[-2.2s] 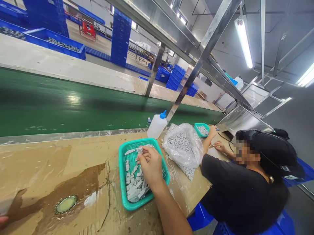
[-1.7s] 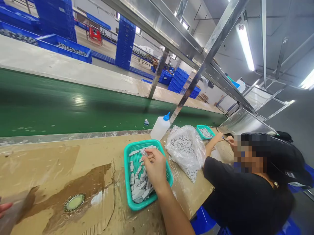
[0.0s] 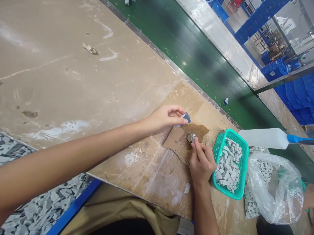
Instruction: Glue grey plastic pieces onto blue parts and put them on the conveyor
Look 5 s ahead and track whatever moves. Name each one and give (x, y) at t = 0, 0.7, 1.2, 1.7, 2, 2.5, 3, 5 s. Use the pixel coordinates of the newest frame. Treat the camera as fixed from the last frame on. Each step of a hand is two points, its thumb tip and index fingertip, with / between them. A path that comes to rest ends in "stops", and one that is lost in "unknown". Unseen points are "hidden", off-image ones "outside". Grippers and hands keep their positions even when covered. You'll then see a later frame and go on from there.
blue part with grey tip: (186, 117) (186, 118) (189, 119) (196, 141) (195, 142) (189, 139) (169, 91) (213, 51)
blue part with grey tip: (225, 101) (225, 101) (225, 101) (225, 101) (225, 101) (225, 101) (225, 101) (153, 122)
small grey plastic piece: (193, 138) (193, 137) (195, 136) (203, 144) (198, 142) (192, 137) (174, 83) (216, 53)
left hand: (190, 123)/(187, 119) (189, 123)/(186, 118) (191, 124)/(187, 119) (190, 149)/(190, 142) (190, 151)/(192, 145) (190, 145)/(189, 139) (168, 101)/(169, 89) unknown
right hand: (195, 147)/(195, 136) (196, 147)/(194, 137) (200, 147)/(199, 137) (203, 153)/(206, 144) (198, 153)/(200, 144) (194, 149)/(189, 137) (214, 89)/(208, 84) (210, 155)/(211, 145)

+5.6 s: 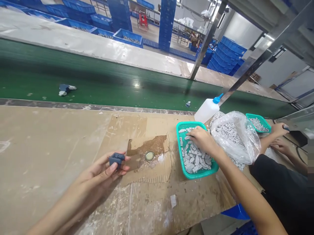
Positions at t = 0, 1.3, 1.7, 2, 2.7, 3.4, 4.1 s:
blue part with grey tip: (117, 160) (104, 165) (99, 166) (98, 166) (99, 166) (118, 176) (113, 173)
small grey plastic piece: hidden (150, 155) (145, 158) (144, 158) (145, 156) (135, 170) (118, 168)
left hand: (126, 164)/(124, 154) (114, 167)/(121, 161) (111, 166)/(118, 161) (111, 167)/(118, 162) (111, 166)/(117, 161) (126, 182)/(127, 177) (119, 178)/(124, 174)
right hand: (191, 137)/(186, 137) (152, 160)/(151, 152) (152, 162)/(145, 156) (152, 162)/(144, 156) (153, 160)/(144, 154) (144, 172)/(132, 167) (131, 173)/(107, 174)

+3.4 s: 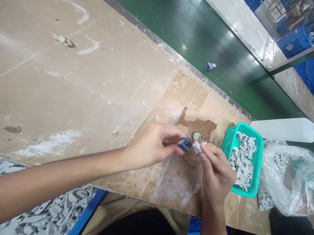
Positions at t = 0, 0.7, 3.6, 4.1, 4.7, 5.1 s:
blue part with grey tip: (184, 144) (177, 135) hidden hidden outside outside
blue part with grey tip: (210, 66) (210, 66) hidden hidden (185, 153) (176, 134)
small grey plastic piece: (197, 148) (181, 133) hidden hidden outside outside
small grey plastic piece: hidden hidden (231, 135) (239, 134) (203, 166) (205, 145)
left hand: (182, 151)/(190, 150) (176, 142)/(183, 142) unknown
right hand: (201, 155)/(202, 146) (191, 148)/(178, 137) (230, 140)/(230, 136) (240, 142)/(237, 137) (194, 175)/(198, 161) (205, 151)/(205, 140)

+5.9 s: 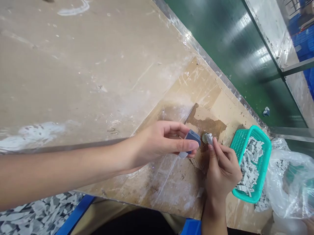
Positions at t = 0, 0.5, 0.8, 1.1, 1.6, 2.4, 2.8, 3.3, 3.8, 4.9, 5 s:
blue part with grey tip: hidden (191, 138) (199, 139) (208, 151) (214, 163) (198, 149) (200, 135) (172, 94) (214, 9) outside outside
blue part with grey tip: (266, 112) (266, 112) (266, 112) (266, 112) (266, 112) (266, 112) (266, 112) (266, 112) (266, 112) (223, 55) (211, 81)
small grey plastic piece: (210, 138) (207, 137) (217, 137) (230, 141) (226, 166) (207, 146) (213, 124) (179, 84) (222, 7) outside outside
small grey plastic piece: hidden hidden hidden hidden hidden hidden hidden hidden hidden (272, 180) (256, 176)
left hand: (204, 145)/(197, 145) (203, 148)/(196, 146) (201, 151)/(194, 145) (200, 162)/(195, 153) (196, 165)/(203, 160) (183, 147)/(194, 149) (195, 129)/(200, 121) (173, 94)/(177, 84) (229, 9)/(216, 15) (256, 68)/(246, 60) (256, 99)/(245, 83)
right hand: (212, 147)/(215, 139) (209, 147)/(212, 139) (213, 148)/(219, 140) (217, 150)/(223, 142) (202, 168)/(209, 161) (194, 162)/(196, 149) (233, 170)/(256, 148) (285, 188)/(272, 171) (259, 154)/(254, 144) (276, 185)/(265, 171) (257, 181)/(251, 172)

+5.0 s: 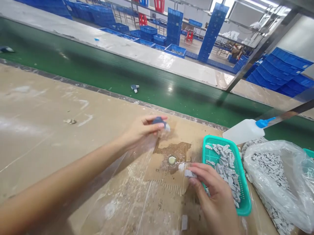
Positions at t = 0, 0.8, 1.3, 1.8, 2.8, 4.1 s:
blue part with grey tip: (159, 122) (142, 134) (149, 138) (152, 142) (163, 173) (153, 167)
small grey plastic piece: (190, 174) (170, 159) (169, 160) (168, 160) (161, 169) (157, 161)
left hand: (165, 127)/(165, 119) (141, 140)/(139, 134) (145, 146)/(147, 143) (146, 150)/(147, 145) (158, 176)/(159, 173) (156, 164)/(161, 160)
right hand: (191, 177)/(185, 172) (173, 168)/(171, 160) (173, 167)/(169, 161) (172, 167)/(168, 161) (167, 178)/(160, 169) (172, 174)/(169, 159)

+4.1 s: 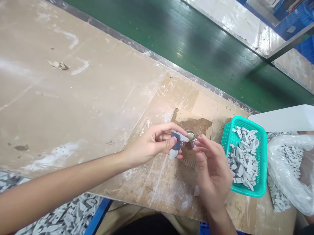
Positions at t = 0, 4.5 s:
blue part with grey tip: (175, 142) (115, 11)

